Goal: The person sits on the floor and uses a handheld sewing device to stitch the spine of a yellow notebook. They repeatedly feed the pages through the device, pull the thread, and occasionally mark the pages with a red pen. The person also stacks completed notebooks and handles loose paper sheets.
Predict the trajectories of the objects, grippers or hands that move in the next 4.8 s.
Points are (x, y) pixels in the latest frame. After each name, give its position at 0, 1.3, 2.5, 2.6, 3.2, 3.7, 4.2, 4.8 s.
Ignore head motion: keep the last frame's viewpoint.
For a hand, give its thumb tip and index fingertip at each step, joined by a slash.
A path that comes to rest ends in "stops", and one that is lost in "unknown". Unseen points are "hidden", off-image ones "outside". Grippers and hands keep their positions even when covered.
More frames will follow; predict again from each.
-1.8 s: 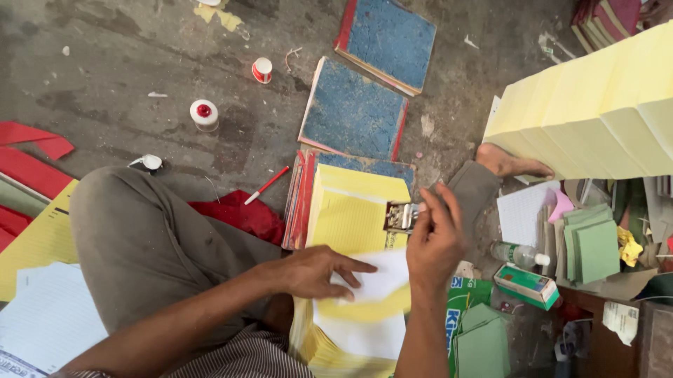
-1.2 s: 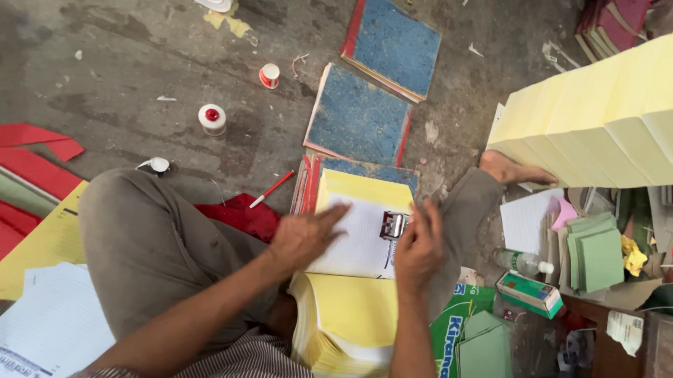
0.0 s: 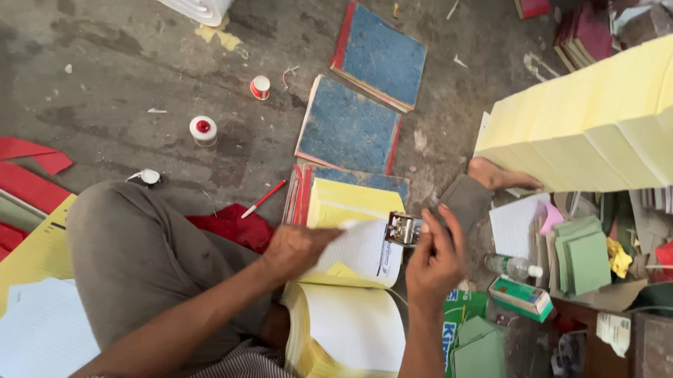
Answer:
metal numbering stamp: (408, 230) (391, 235) (407, 225) (399, 233) (414, 233) (407, 231) (403, 225) (400, 225)
left hand: (325, 242)/(346, 230) (323, 235)/(341, 211) (341, 277)/(358, 254) (340, 252)/(350, 224) (329, 287)/(358, 277) (330, 250)/(348, 233) (321, 244)/(343, 229) (338, 286)/(360, 260)
right hand: (430, 228)/(428, 216) (407, 227)/(401, 211) (429, 227)/(426, 213) (418, 229)/(415, 211) (435, 223)/(433, 207) (428, 230)/(426, 213) (425, 226)/(423, 210) (421, 226)/(418, 211)

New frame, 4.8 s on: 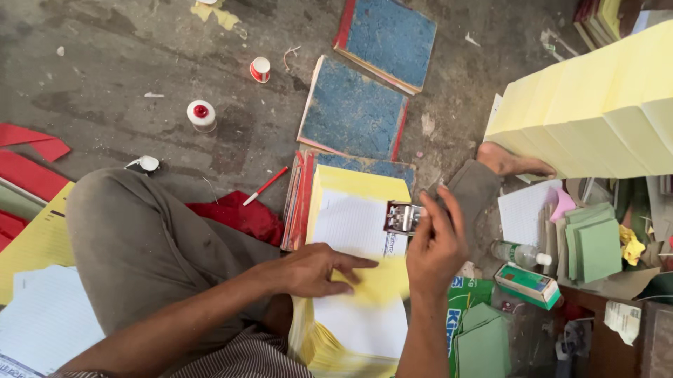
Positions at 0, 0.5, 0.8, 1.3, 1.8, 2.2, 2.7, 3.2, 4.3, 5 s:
metal numbering stamp: (406, 218) (408, 219) (406, 226) (410, 223) (409, 217) (398, 224) (399, 228) (419, 235) hidden hidden
stack of yellow and white notebook pages: (353, 271) (355, 270) (354, 275) (354, 274) (352, 271) (352, 268) (351, 277) (354, 290) (336, 279) (321, 264)
left hand: (342, 279)/(364, 252) (343, 280)/(363, 259) (326, 230)/(347, 216) (325, 228)/(345, 212) (325, 232)/(346, 219) (316, 218)/(338, 200) (329, 225)/(338, 202) (321, 239)/(325, 219) (304, 316)/(317, 293) (312, 203)/(284, 174)
right hand: (428, 220)/(424, 204) (430, 219)/(429, 204) (425, 224)/(424, 207) (430, 222)/(429, 204) (431, 215)/(431, 199) (412, 216)/(410, 199) (423, 222)/(421, 208) (449, 237)/(455, 227) (365, 235)/(386, 210) (355, 232)/(384, 210)

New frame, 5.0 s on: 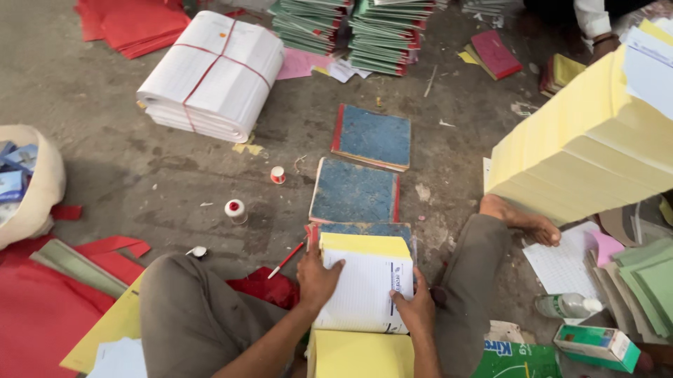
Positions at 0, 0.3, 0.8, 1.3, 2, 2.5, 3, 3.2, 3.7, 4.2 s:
stack of yellow and white notebook pages: (363, 325) (363, 329) (364, 308) (365, 293) (369, 297) (366, 347) (355, 347) (356, 346) (362, 338) (364, 342)
worn blue book with red spine: (355, 192) (355, 192) (359, 193) (358, 191) (422, 120) (372, 230) (372, 249) (376, 250) (366, 250) (356, 253)
left hand: (342, 264)/(317, 244) (349, 262)/(333, 247) (349, 265)/(329, 243) (352, 269)/(334, 247) (353, 285)/(324, 239) (349, 343)/(346, 315) (336, 360)/(341, 332) (332, 360)/(341, 332) (336, 351)/(337, 323) (343, 357)/(345, 328)
right hand: (393, 293)/(416, 269) (399, 294)/(420, 270) (392, 201)/(410, 190) (382, 207)/(408, 198) (457, 134)/(479, 118) (415, 232)/(417, 219) (413, 251)/(413, 241) (416, 253)/(417, 244) (412, 247)/(430, 224) (306, 219)/(315, 188)

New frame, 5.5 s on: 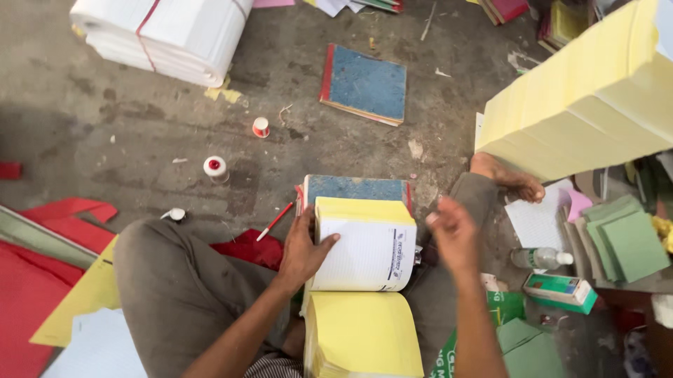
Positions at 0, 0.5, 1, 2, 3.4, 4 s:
stack of yellow and white notebook pages: (361, 288) (361, 278) (361, 282) (362, 289) (360, 257) (364, 260)
left hand: (337, 235)/(308, 203) (332, 238)/(309, 215) (322, 234)/(310, 215) (364, 244)/(350, 205) (282, 147)/(289, 112) (287, 139)/(300, 106)
right hand: (429, 216)/(439, 201) (395, 240)/(415, 224) (404, 229)/(417, 220) (372, 230)/(394, 206) (349, 253)/(357, 222) (351, 250)/(361, 217)

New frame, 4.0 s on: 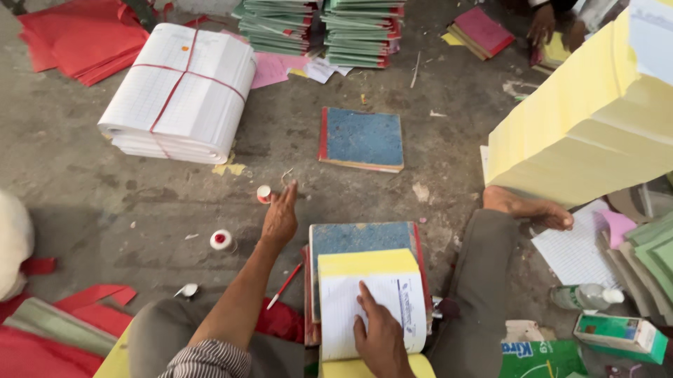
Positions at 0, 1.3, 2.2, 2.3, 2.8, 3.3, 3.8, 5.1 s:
stack of yellow and white notebook pages: (372, 331) (376, 364) (382, 365) (379, 361) (374, 345) (369, 353) (375, 355) (384, 355)
left hand: (287, 208)/(293, 176) (326, 293)/(305, 262) (346, 281)/(337, 297) (348, 287)/(341, 303) (350, 283)/(345, 294) (343, 286)/(335, 304) (337, 296)/(325, 257) (347, 255)/(338, 270)
right hand: (358, 319)/(364, 282) (359, 341)/(364, 312) (358, 343)/(358, 315) (358, 337)/(359, 319) (388, 251)/(372, 226) (379, 283)/(362, 309) (369, 314)/(364, 319) (373, 322)/(365, 322)

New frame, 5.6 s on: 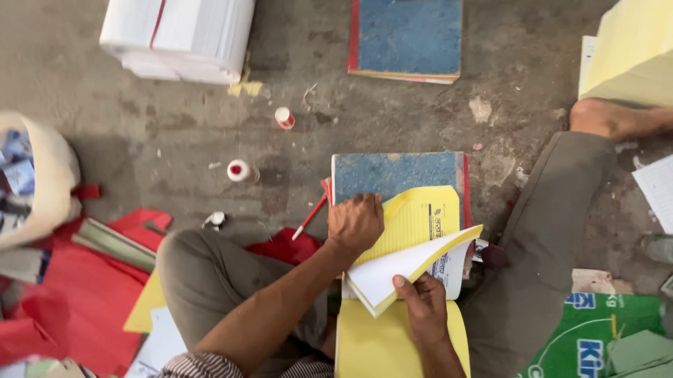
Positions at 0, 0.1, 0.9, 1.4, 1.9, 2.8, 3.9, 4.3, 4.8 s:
metal numbering stamp: (487, 254) (487, 254) (487, 254) (487, 254) (488, 257) (489, 262) (414, 257) (410, 245) (418, 248)
stack of yellow and white notebook pages: (404, 286) (401, 285) (404, 266) (404, 262) (398, 290) (364, 314) (373, 302) (378, 302) (378, 300)
left hand: (378, 198)/(370, 210) (380, 198)/(373, 210) (314, 145)/(321, 119) (323, 140)/(327, 107) (297, 176)/(290, 171) (351, 324)/(344, 317) (346, 264)/(357, 244) (349, 259)/(360, 237) (347, 256)/(359, 238)
right hand: (400, 279)/(394, 274) (400, 275)/(394, 269) (409, 252)/(401, 246) (401, 251)/(397, 240) (463, 261)/(463, 243) (506, 256)/(510, 249) (436, 246)/(436, 236) (435, 229)/(434, 214) (450, 240)/(452, 227)

